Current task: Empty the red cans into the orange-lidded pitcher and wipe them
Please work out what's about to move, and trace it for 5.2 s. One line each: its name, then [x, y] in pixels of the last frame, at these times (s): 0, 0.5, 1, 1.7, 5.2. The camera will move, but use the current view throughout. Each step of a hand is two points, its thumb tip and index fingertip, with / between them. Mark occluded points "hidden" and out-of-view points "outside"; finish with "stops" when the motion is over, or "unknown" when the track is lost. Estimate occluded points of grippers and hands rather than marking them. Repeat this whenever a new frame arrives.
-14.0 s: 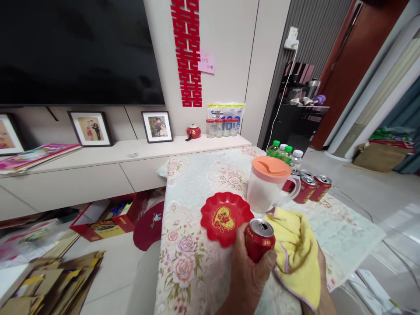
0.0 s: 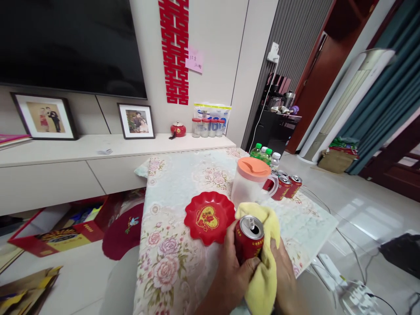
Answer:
red drink can: hidden [257, 242] [252, 239] [253, 244] [264, 252]
yellow cloth: [264, 258] [269, 263] [270, 250] hidden hidden
right hand: [270, 234]/[258, 224] [276, 231]/[262, 227] [274, 243]/[269, 226] unknown

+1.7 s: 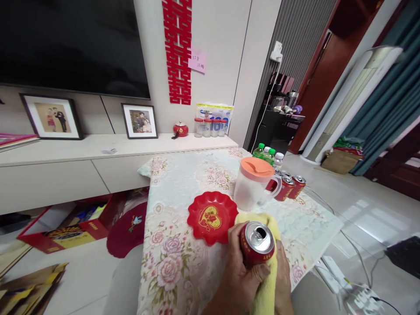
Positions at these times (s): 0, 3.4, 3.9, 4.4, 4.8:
red drink can: [257, 245] [267, 253] [258, 245] [238, 231] [244, 233]
yellow cloth: hidden hidden [271, 298] [209, 264] [210, 266]
left hand: [270, 265]/[250, 225] [269, 265]/[254, 227] [267, 265]/[244, 221] [248, 244]/[224, 211] [253, 251]/[228, 215]

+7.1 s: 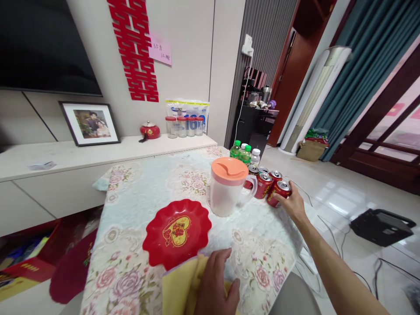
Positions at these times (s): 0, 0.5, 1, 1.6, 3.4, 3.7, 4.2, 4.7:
yellow cloth: [186, 287] [186, 287] [186, 287] [186, 287] outside outside outside outside
left hand: [227, 284]/[230, 253] [228, 286]/[235, 258] [229, 287]/[237, 260] [229, 289]/[237, 261] [175, 295]/[169, 255] outside/[113, 272] [143, 303]/[130, 270] [155, 295]/[156, 254]
right hand: [274, 192]/[287, 180] [273, 192]/[287, 180] [271, 196]/[286, 182] [275, 199]/[292, 188] [216, 289]/[211, 275] [218, 293]/[235, 243] [216, 279]/[232, 262] [214, 283]/[219, 246]

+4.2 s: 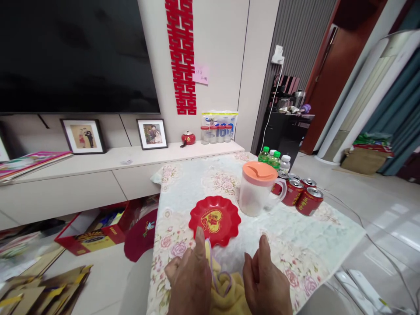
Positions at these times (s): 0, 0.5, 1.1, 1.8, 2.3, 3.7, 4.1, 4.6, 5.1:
left hand: [194, 259]/[192, 230] [199, 261]/[202, 228] [257, 197]/[231, 161] [268, 192]/[238, 162] [273, 193]/[242, 165] [268, 193]/[238, 166] [274, 193]/[242, 167] stops
right hand: [247, 258]/[262, 240] [245, 260]/[250, 232] [257, 171]/[260, 164] [256, 176]/[258, 170] [255, 175]/[259, 172] unknown

